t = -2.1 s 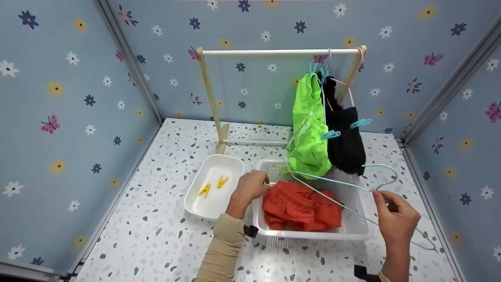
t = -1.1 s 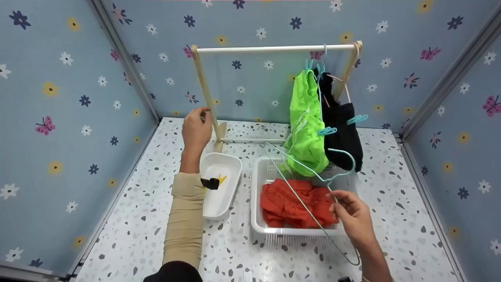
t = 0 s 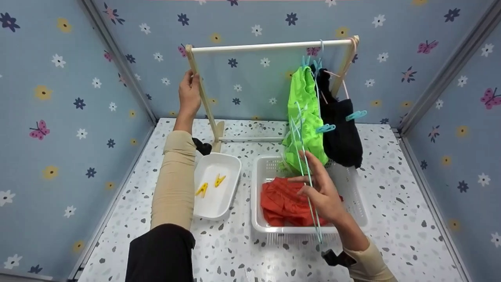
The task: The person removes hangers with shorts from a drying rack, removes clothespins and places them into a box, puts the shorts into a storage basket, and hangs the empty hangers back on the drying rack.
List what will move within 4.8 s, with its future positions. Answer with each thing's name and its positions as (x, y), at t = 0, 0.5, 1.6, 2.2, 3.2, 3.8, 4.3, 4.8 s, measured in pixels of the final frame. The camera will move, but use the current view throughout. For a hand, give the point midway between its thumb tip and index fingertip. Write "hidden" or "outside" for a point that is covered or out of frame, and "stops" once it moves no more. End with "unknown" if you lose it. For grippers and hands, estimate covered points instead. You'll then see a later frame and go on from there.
mint green wire hanger: (305, 164) (282, 140) (237, 101) (231, 105) (225, 99) stops
right hand: (298, 165) (276, 138) (226, 93) (222, 99) (237, 100) (263, 118) (292, 153) (326, 166)

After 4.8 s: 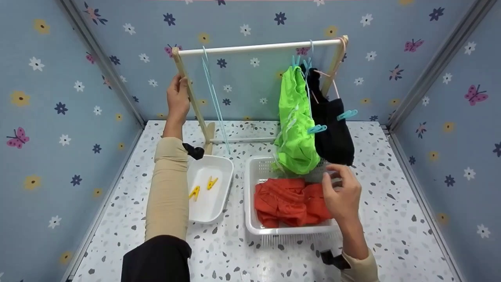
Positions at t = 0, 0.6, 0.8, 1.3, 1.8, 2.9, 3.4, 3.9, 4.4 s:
neon green shorts: (296, 122) (296, 122) (296, 122) (296, 122) (296, 122) (285, 134) (297, 156) (303, 168) (308, 174)
blue wire hanger: (307, 84) (307, 84) (307, 84) (307, 84) (307, 84) (293, 84) (291, 109) (301, 124) (307, 132)
teal clothespin: (295, 61) (295, 61) (295, 61) (295, 61) (295, 61) (253, 72) (239, 109) (241, 127) (244, 140)
teal clothespin: (317, 129) (317, 129) (317, 129) (320, 129) (315, 128) (346, 133) (370, 146) (384, 151) (388, 154)
left hand: (182, 73) (181, 72) (181, 72) (181, 72) (180, 72) (180, 72) (181, 72) (180, 72) (176, 103)
right hand: (319, 167) (307, 123) (304, 116) (309, 119) (306, 120) (325, 128) (343, 145) (354, 153) (359, 157)

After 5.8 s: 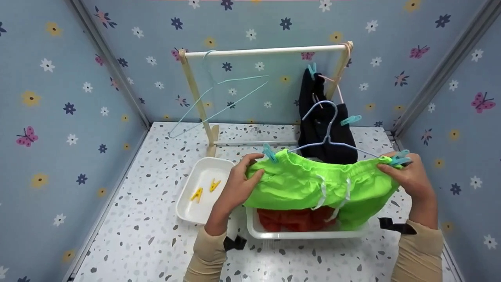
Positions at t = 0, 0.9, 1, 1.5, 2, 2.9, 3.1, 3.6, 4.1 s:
neon green shorts: (321, 185) (322, 189) (322, 190) (319, 198) (316, 201) (312, 202) stops
blue wire hanger: (327, 142) (327, 150) (325, 150) (313, 159) (307, 164) stops
teal clothespin: (270, 154) (279, 164) (277, 165) (270, 176) (266, 180) (262, 181) (255, 180) (225, 177) (213, 176)
teal clothespin: (400, 159) (404, 159) (402, 159) (388, 162) (378, 168) (377, 171) stops
left hand: (258, 159) (273, 167) (270, 166) (261, 170) (257, 175) (250, 179) (244, 177) (224, 171) (209, 169)
right hand: (372, 160) (382, 156) (380, 157) (368, 161) (362, 168) (361, 170) stops

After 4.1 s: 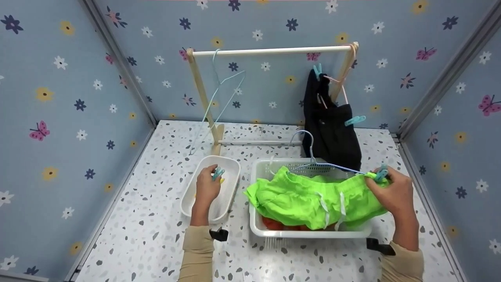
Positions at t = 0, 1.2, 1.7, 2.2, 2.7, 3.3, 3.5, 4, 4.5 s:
neon green shorts: (315, 202) (315, 202) (317, 202) (322, 201) (328, 195) (341, 191) (344, 188) (352, 186) (323, 192)
blue wire hanger: (314, 163) (311, 163) (309, 176) (302, 175) (306, 165) (307, 160) (309, 157) (308, 157) (275, 175)
teal clothespin: (218, 174) (225, 186) stops
teal clothespin: (381, 173) (381, 174) (383, 184) (386, 174) (397, 162) (404, 147) (404, 142) (388, 131) (324, 144)
left hand: (214, 167) (219, 170) (220, 172) (224, 172) (232, 167) (245, 164) (248, 163) (249, 165) (240, 162)
right hand: (365, 173) (366, 175) (374, 184) (381, 177) (391, 164) (404, 151) (407, 145) (394, 135) (329, 144)

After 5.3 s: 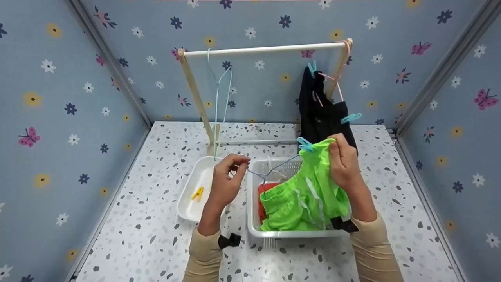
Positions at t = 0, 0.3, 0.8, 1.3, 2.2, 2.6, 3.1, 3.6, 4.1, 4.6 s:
blue wire hanger: (265, 176) (262, 176) (259, 173) (255, 182) (262, 169) (264, 170) (261, 178) (269, 178) (279, 173) (287, 172)
teal clothespin: (305, 144) (299, 144) (287, 145) (285, 145) (284, 148) (283, 145) (270, 146) (250, 148) (228, 150) (209, 156)
left hand: (243, 158) (250, 153) (262, 143) (273, 140) (271, 141) (269, 139) (256, 140) (238, 143) (216, 145) (197, 152)
right hand: (322, 139) (316, 140) (304, 139) (302, 138) (303, 141) (309, 141) (313, 140) (327, 140) (338, 146) (335, 153)

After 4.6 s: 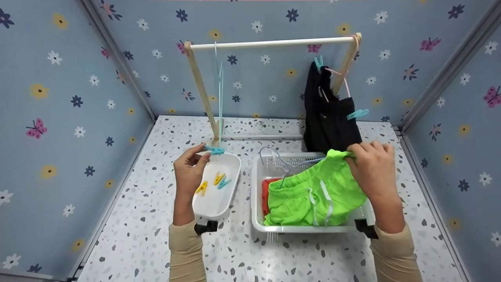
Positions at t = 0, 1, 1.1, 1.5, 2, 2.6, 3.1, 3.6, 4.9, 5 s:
neon green shorts: (319, 196) (319, 198) (319, 198) (320, 198) (324, 195) (322, 184) (312, 173) (305, 171) (282, 183) (282, 183)
blue wire hanger: (292, 168) (296, 171) (297, 171) (300, 172) (307, 165) (322, 149) (317, 133) (309, 130) (276, 152) (274, 152)
teal clothespin: (214, 150) (210, 173) (211, 173) (213, 187) (216, 197) hidden hidden hidden hidden hidden
left hand: (202, 146) (208, 166) (209, 168) (207, 171) (214, 171) (235, 165) (244, 146) (239, 145) (247, 154) (246, 154)
right hand: (341, 150) (344, 155) (344, 156) (348, 157) (363, 156) (384, 151) (375, 145) (364, 143) (306, 155) (307, 157)

